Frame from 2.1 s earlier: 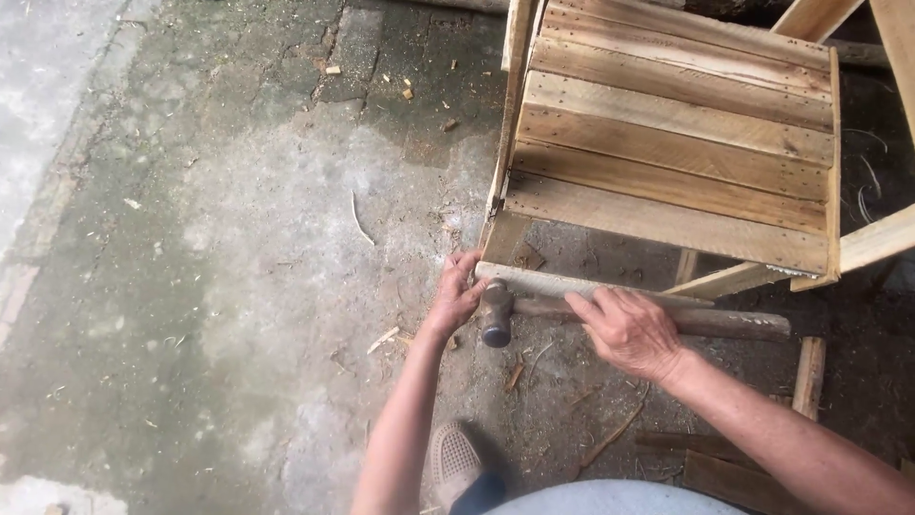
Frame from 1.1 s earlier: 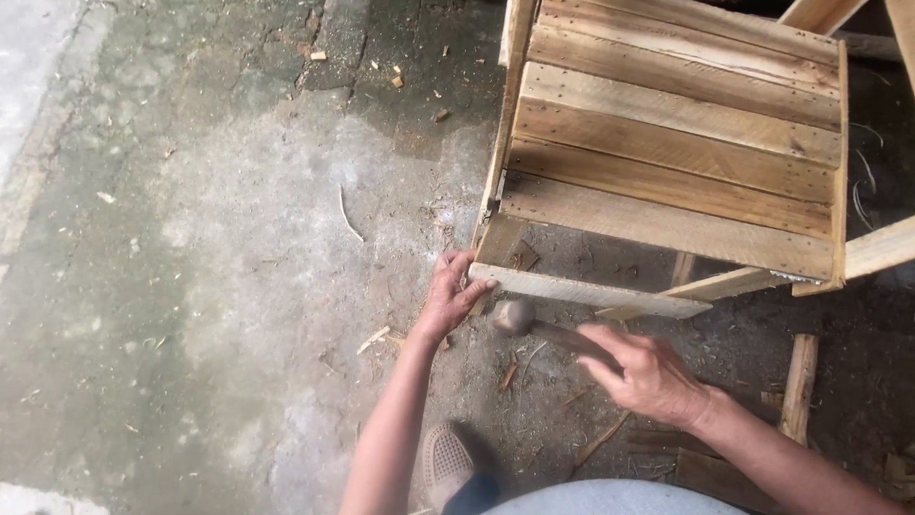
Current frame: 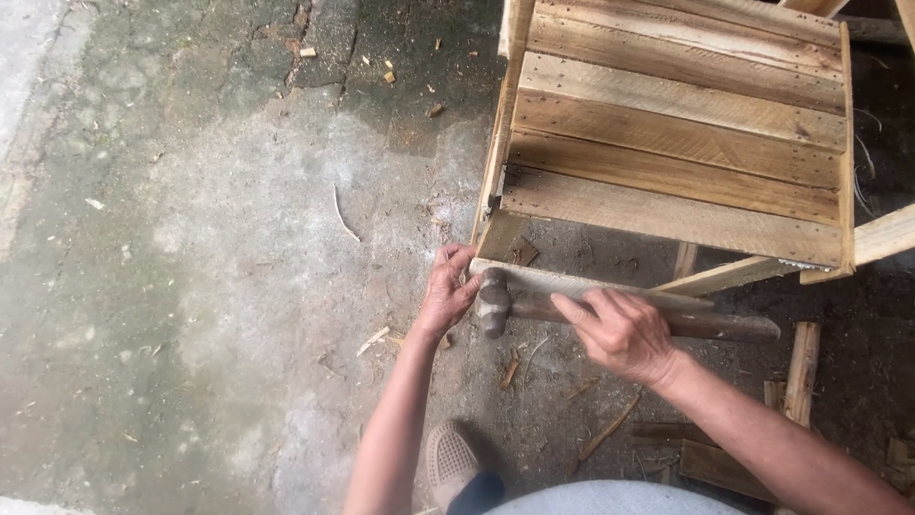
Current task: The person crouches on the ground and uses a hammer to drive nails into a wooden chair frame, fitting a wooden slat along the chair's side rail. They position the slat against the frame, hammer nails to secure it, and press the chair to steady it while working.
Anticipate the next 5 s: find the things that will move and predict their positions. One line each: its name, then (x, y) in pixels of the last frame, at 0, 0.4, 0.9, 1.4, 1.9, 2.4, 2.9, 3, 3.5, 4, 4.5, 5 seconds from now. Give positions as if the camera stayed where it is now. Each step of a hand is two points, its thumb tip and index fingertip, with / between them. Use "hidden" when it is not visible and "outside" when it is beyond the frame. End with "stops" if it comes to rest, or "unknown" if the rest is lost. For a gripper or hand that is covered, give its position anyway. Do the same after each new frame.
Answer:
hammer with wooden handle: (608, 315) (614, 309) (612, 315) (611, 311) (601, 322) (604, 316) (601, 317) (602, 319) (600, 324) (596, 308) (605, 323) (698, 412)
right hand: (581, 309)/(555, 292) (582, 307)/(554, 291) (583, 307)/(558, 291) (582, 309)/(561, 293) (575, 318)/(546, 305) (577, 314)/(550, 301) (573, 315)/(546, 304) (575, 311)/(545, 300) (575, 318)/(546, 306) (569, 304)/(541, 291) (579, 322)/(552, 310) (666, 406)/(644, 380)

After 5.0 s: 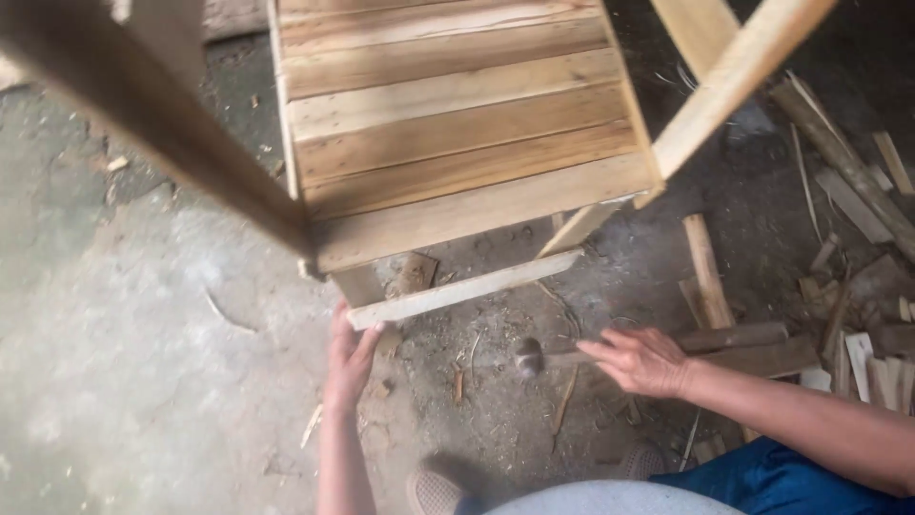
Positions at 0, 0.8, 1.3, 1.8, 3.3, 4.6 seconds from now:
hammer with wooden handle: (636, 348) (635, 375) (623, 367) (614, 369) (614, 369) (633, 320)
pale narrow wooden slat: (466, 288) (460, 283) (463, 282) (461, 281) (466, 271) (486, 257)
left hand: (390, 320)/(364, 294) (382, 319)/(368, 295) (384, 319)/(371, 295) (385, 313)/(371, 291) (547, 263)/(543, 231) (576, 239)/(586, 233)
right hand: (601, 361)/(573, 347) (596, 383)/(573, 364) (589, 384)/(569, 357) (564, 293)/(576, 242) (544, 255)/(548, 241) (600, 329)/(586, 311)

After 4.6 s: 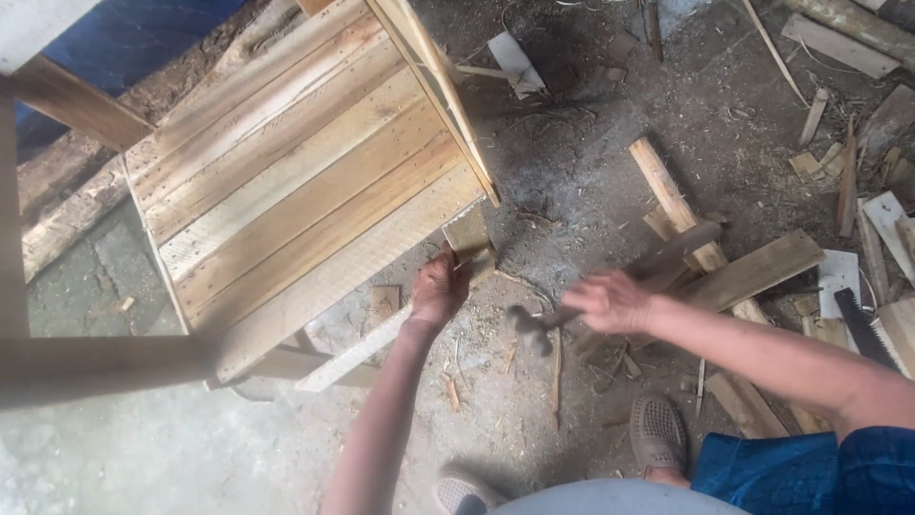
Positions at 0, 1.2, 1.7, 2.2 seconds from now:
hammer with wooden handle: (608, 290) (590, 241) (591, 237) (610, 251)
left hand: (476, 267)/(486, 254) (461, 255)/(477, 249) (446, 248)/(472, 254) (460, 256)/(478, 248)
right hand: (573, 314)/(552, 302) (548, 267)/(542, 253) (545, 260)/(542, 250) (557, 268)/(559, 265)

